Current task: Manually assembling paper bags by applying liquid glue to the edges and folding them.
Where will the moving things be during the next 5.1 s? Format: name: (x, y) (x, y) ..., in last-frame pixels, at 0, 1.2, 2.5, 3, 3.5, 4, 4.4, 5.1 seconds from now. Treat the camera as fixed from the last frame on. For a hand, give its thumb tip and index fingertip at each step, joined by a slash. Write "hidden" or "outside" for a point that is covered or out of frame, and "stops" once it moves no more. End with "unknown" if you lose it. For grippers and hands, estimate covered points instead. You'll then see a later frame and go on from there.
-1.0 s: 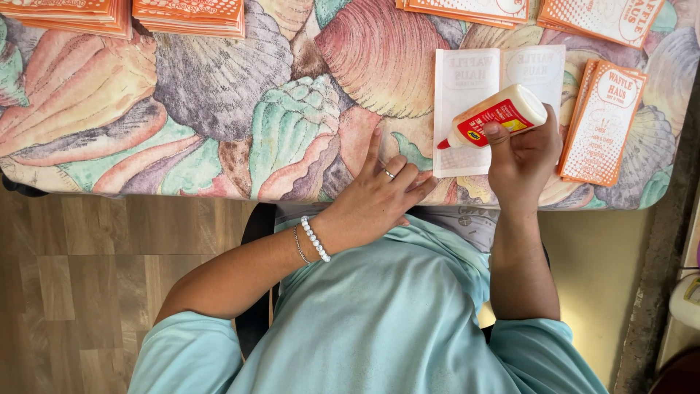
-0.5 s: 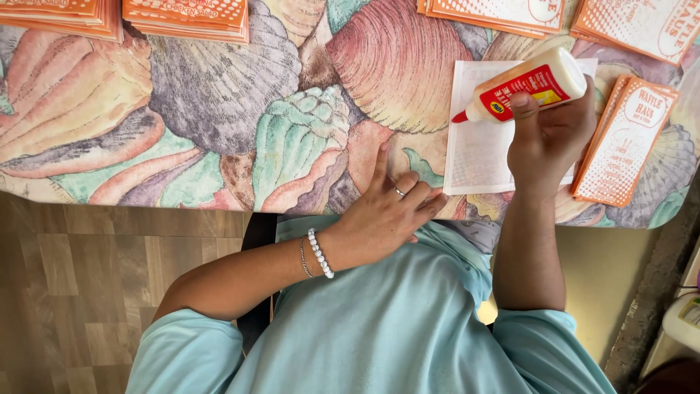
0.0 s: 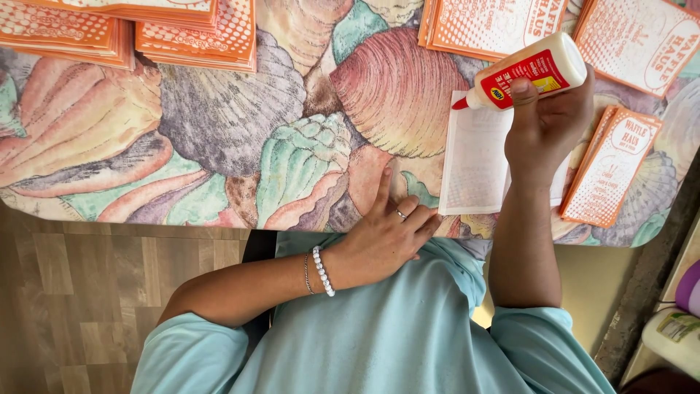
white glue bottle with red cap: (525, 74) (639, 237) (678, 245) stops
orange and white paper bag: (498, 155) (481, 181) (498, 251) (570, 262) (559, 270) (563, 284) (544, 269) (525, 289)
left hand: (416, 256)/(437, 214) (472, 141)/(512, 89) (472, 242)/(517, 239) (535, 233)/(534, 223) (581, 250)/(587, 223) (579, 250)/(581, 243) (566, 269)/(578, 248) (554, 265)/(561, 254)
right hand: (521, 77)/(542, 77) (659, 245)/(670, 264) (532, 220)/(604, 165) (605, 287)/outside (602, 253)/outside (593, 272)/outside (566, 244)/(672, 205) (583, 255)/outside

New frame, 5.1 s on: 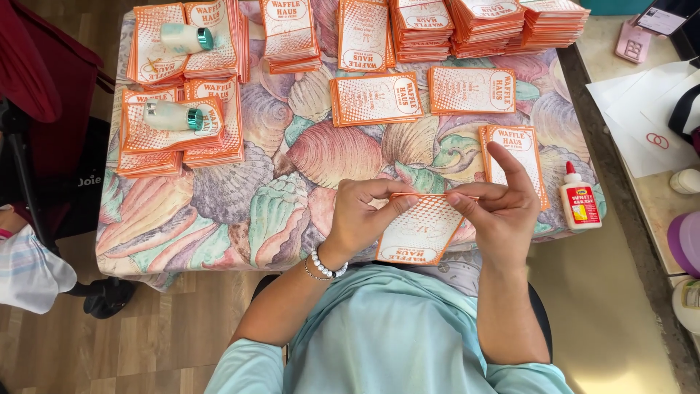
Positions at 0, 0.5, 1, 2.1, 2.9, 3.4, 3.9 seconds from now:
orange and white paper bag: (419, 228) (424, 223) (416, 223) (414, 203) (431, 204) (431, 203) (423, 204)
left hand: (415, 197)/(416, 190) (404, 192)/(404, 186) (402, 190)/(403, 189) (382, 179)/(383, 171) (385, 180)/(385, 177) (381, 181)/(379, 179) (377, 183)/(375, 180)
right hand: (446, 195)/(493, 142) (444, 191)/(494, 137) (415, 192)/(436, 141) (445, 207)/(444, 180) (468, 183)/(493, 149) (480, 179)/(509, 147) (474, 181)/(488, 150)

